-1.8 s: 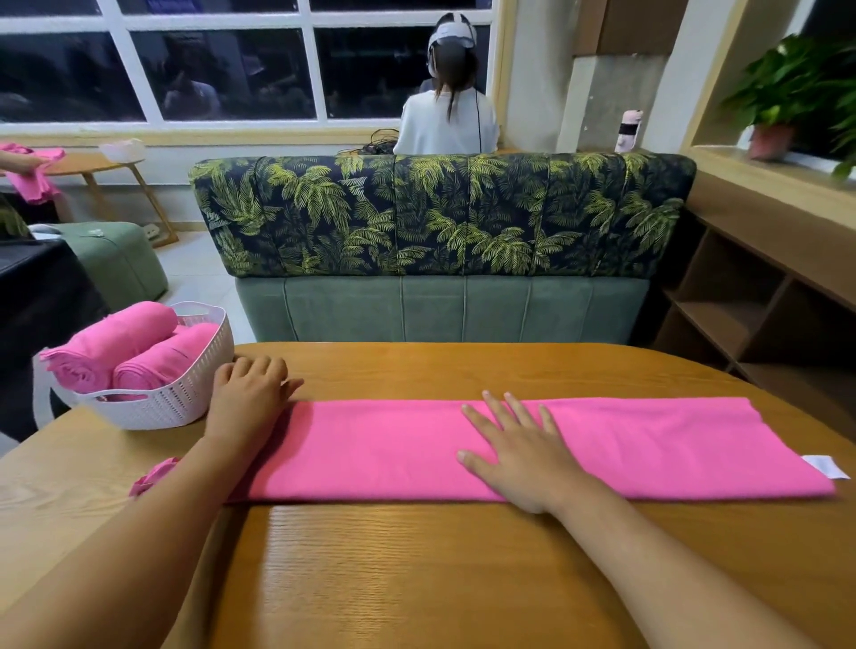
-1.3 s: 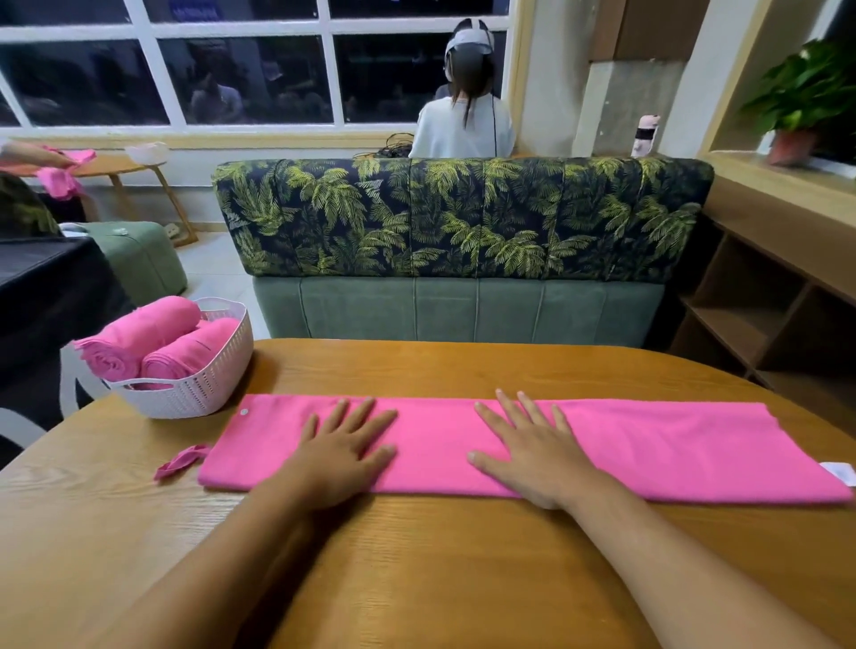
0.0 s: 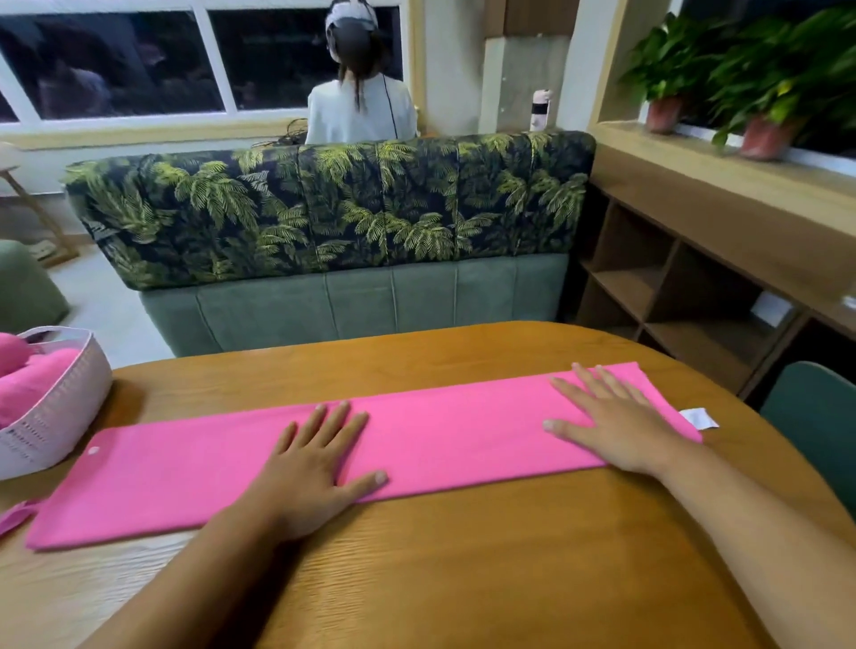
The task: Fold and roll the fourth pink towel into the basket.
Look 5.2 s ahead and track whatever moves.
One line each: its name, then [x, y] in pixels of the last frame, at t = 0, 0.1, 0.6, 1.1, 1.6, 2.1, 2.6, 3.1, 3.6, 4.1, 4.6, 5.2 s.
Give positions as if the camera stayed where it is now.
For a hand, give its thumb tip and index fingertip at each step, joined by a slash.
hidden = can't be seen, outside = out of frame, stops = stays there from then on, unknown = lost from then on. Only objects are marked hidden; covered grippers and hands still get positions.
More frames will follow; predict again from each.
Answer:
pink towel: [388, 443] [388, 443] [386, 446] [405, 435] [403, 493] [395, 501] [390, 435] [379, 405] [369, 415] [360, 421] stops
left hand: [379, 474]/[366, 408] [379, 472]/[368, 410] [402, 417]/[361, 399] [419, 413]/[377, 378] [407, 432]/[421, 378] [387, 472]/[363, 424] [367, 428]/[364, 396] [361, 405]/[369, 397] [364, 487]/[363, 459] [352, 463]/[350, 466] [350, 476]/[356, 451] [332, 483]/[353, 423]
right hand: [544, 421]/[547, 374] [570, 412]/[574, 368] [519, 409]/[502, 366] [469, 446]/[449, 399] [420, 533]/[423, 458] [416, 524]/[392, 463] [381, 385]/[380, 352] [405, 401]/[395, 385] [443, 460]/[411, 453] [432, 470]/[411, 452] [419, 429]/[414, 424] [422, 419]/[412, 415]

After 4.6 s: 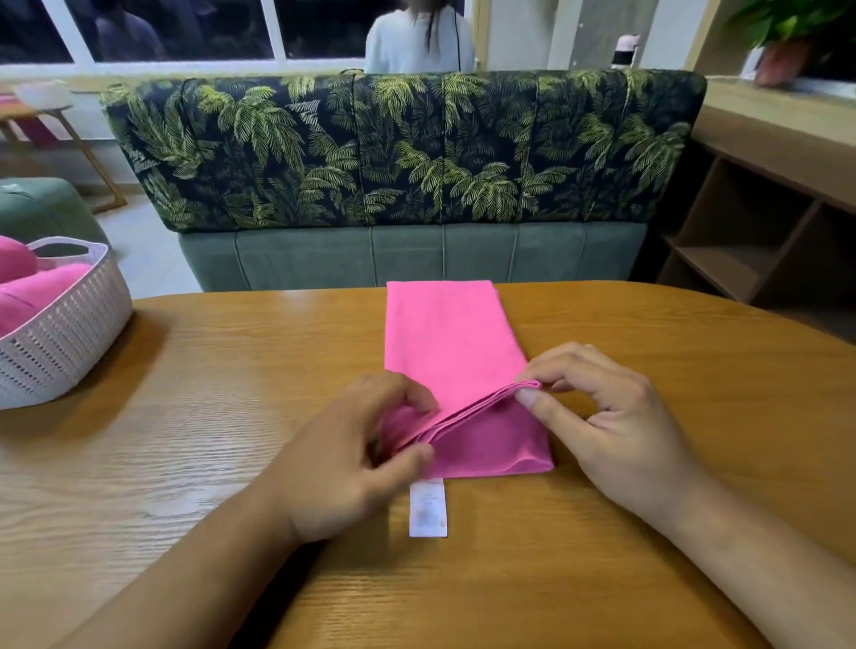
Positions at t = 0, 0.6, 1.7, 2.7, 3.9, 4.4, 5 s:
left hand: [426, 447]/[434, 414] [398, 453]/[428, 377] [406, 314]/[407, 292] [426, 457]/[411, 465] [392, 447]/[421, 451] [435, 452]/[416, 444] [420, 440]/[416, 437]
right hand: [524, 394]/[517, 386] [537, 378]/[518, 372] [524, 434]/[511, 443] [496, 490]/[470, 444] [532, 439]/[491, 440] [491, 433]/[483, 428] [509, 436]/[492, 422]

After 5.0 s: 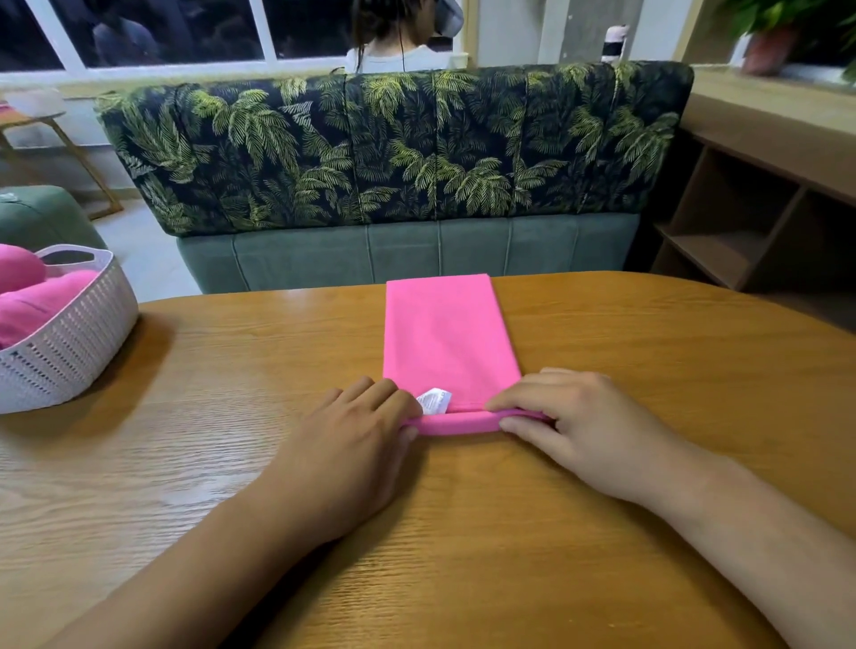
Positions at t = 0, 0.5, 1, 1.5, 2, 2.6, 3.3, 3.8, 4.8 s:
pink towel: [449, 356] [448, 356] [447, 349] [447, 350] [448, 348] [450, 348] [460, 417] [476, 524] [465, 462]
left hand: [419, 426]/[415, 424] [397, 403]/[424, 399] [415, 412]/[425, 395] [410, 402]/[423, 402] [407, 404]/[413, 393] [418, 410]/[418, 399] [420, 527]/[424, 482] outside [458, 600]/[437, 551]
right hand: [502, 420]/[487, 407] [508, 401]/[488, 396] [491, 406]/[475, 389] [503, 407]/[479, 402] [497, 395]/[479, 383] [493, 423]/[481, 396] [514, 513]/[504, 485] outside/[529, 612] [538, 540]/[574, 544]

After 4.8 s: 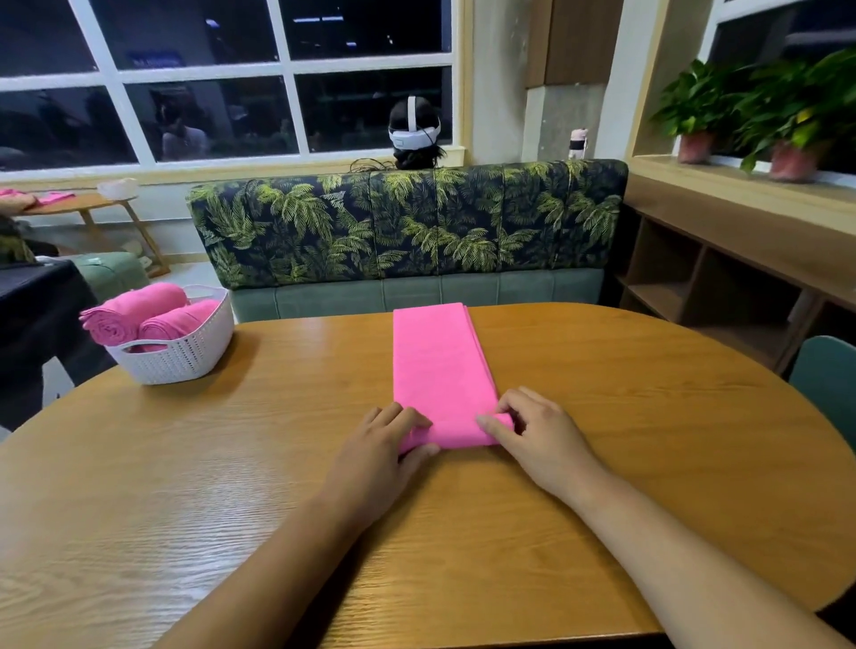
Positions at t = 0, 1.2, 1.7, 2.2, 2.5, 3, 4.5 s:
left hand: [439, 445]/[429, 427] [421, 431]/[422, 441] [428, 415]/[443, 418] [429, 406]/[442, 409] [431, 408]/[444, 411] [427, 407]/[443, 409] [421, 408]/[418, 401]
right hand: [481, 419]/[501, 425] [489, 427]/[510, 434] [480, 396]/[507, 409] [464, 317]/[478, 327] [483, 305]/[481, 310] [465, 340]/[451, 336] [475, 406]/[480, 395]

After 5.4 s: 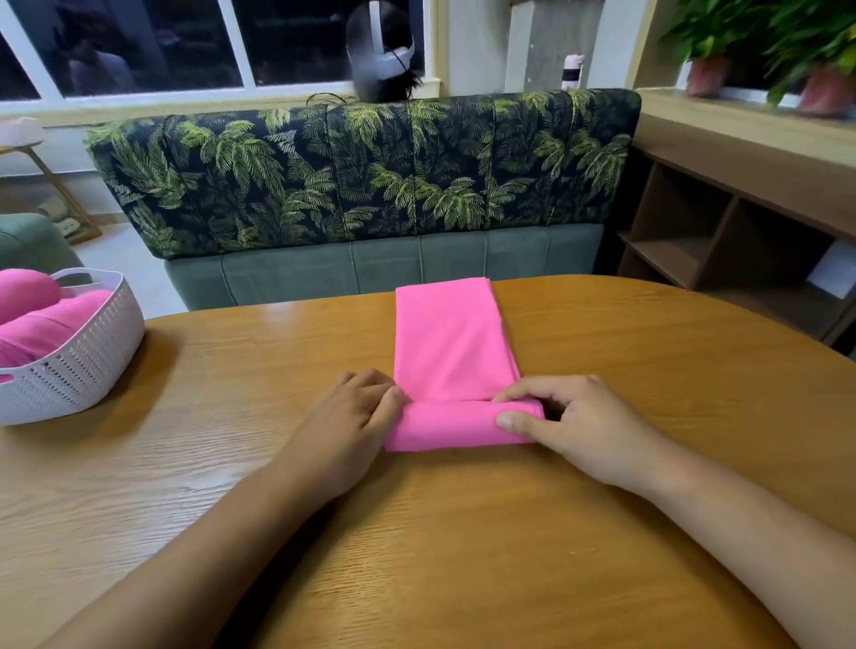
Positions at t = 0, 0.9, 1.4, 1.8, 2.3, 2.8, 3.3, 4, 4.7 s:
pink towel: [455, 375] [455, 377] [457, 378] [454, 367] [454, 370] [446, 362] [449, 358] [452, 363] [454, 364]
left hand: [398, 390]/[414, 409] [412, 434]/[430, 431] [424, 469]/[421, 425] [417, 428]/[419, 404] [409, 403]/[419, 393] [437, 420]/[415, 396] [408, 370]/[403, 394] [447, 401]/[437, 381] [447, 400]/[435, 378]
right hand: [501, 421]/[494, 404] [514, 442]/[510, 411] [505, 417]/[500, 412] [501, 437]/[490, 392] [498, 408]/[505, 403] [484, 367]/[495, 391] [490, 365]/[514, 388] [488, 335]/[491, 341] [495, 316]/[490, 306]

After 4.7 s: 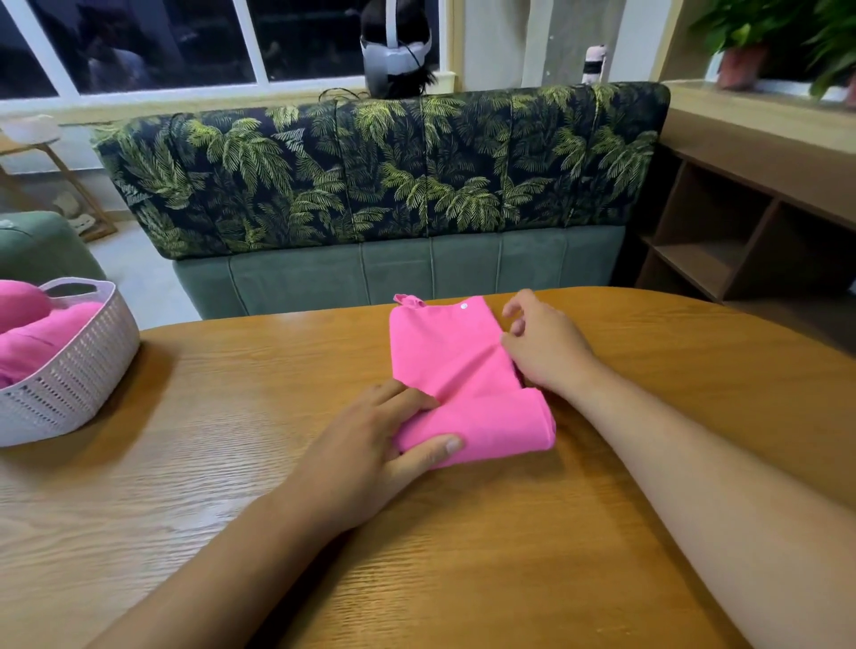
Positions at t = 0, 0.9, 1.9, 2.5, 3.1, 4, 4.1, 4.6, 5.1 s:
pink towel: [465, 391] [459, 389] [463, 388] [466, 401] [465, 388] [461, 401] [464, 399] [467, 411] [460, 399]
left hand: [457, 442]/[444, 412] [499, 351]/[494, 308] [432, 447]/[438, 394] [429, 388]/[420, 419] [431, 407]/[428, 384] [449, 408]/[446, 381] [443, 390]/[443, 378] [428, 406]/[432, 386] [454, 387]/[432, 388]
right hand: [510, 335]/[506, 323] [490, 409]/[473, 401] [502, 393]/[510, 389] [496, 395]/[509, 411] [496, 410]/[500, 372] [486, 403]/[487, 383] [482, 419]/[480, 376] [476, 409]/[474, 384] [469, 445]/[465, 358]

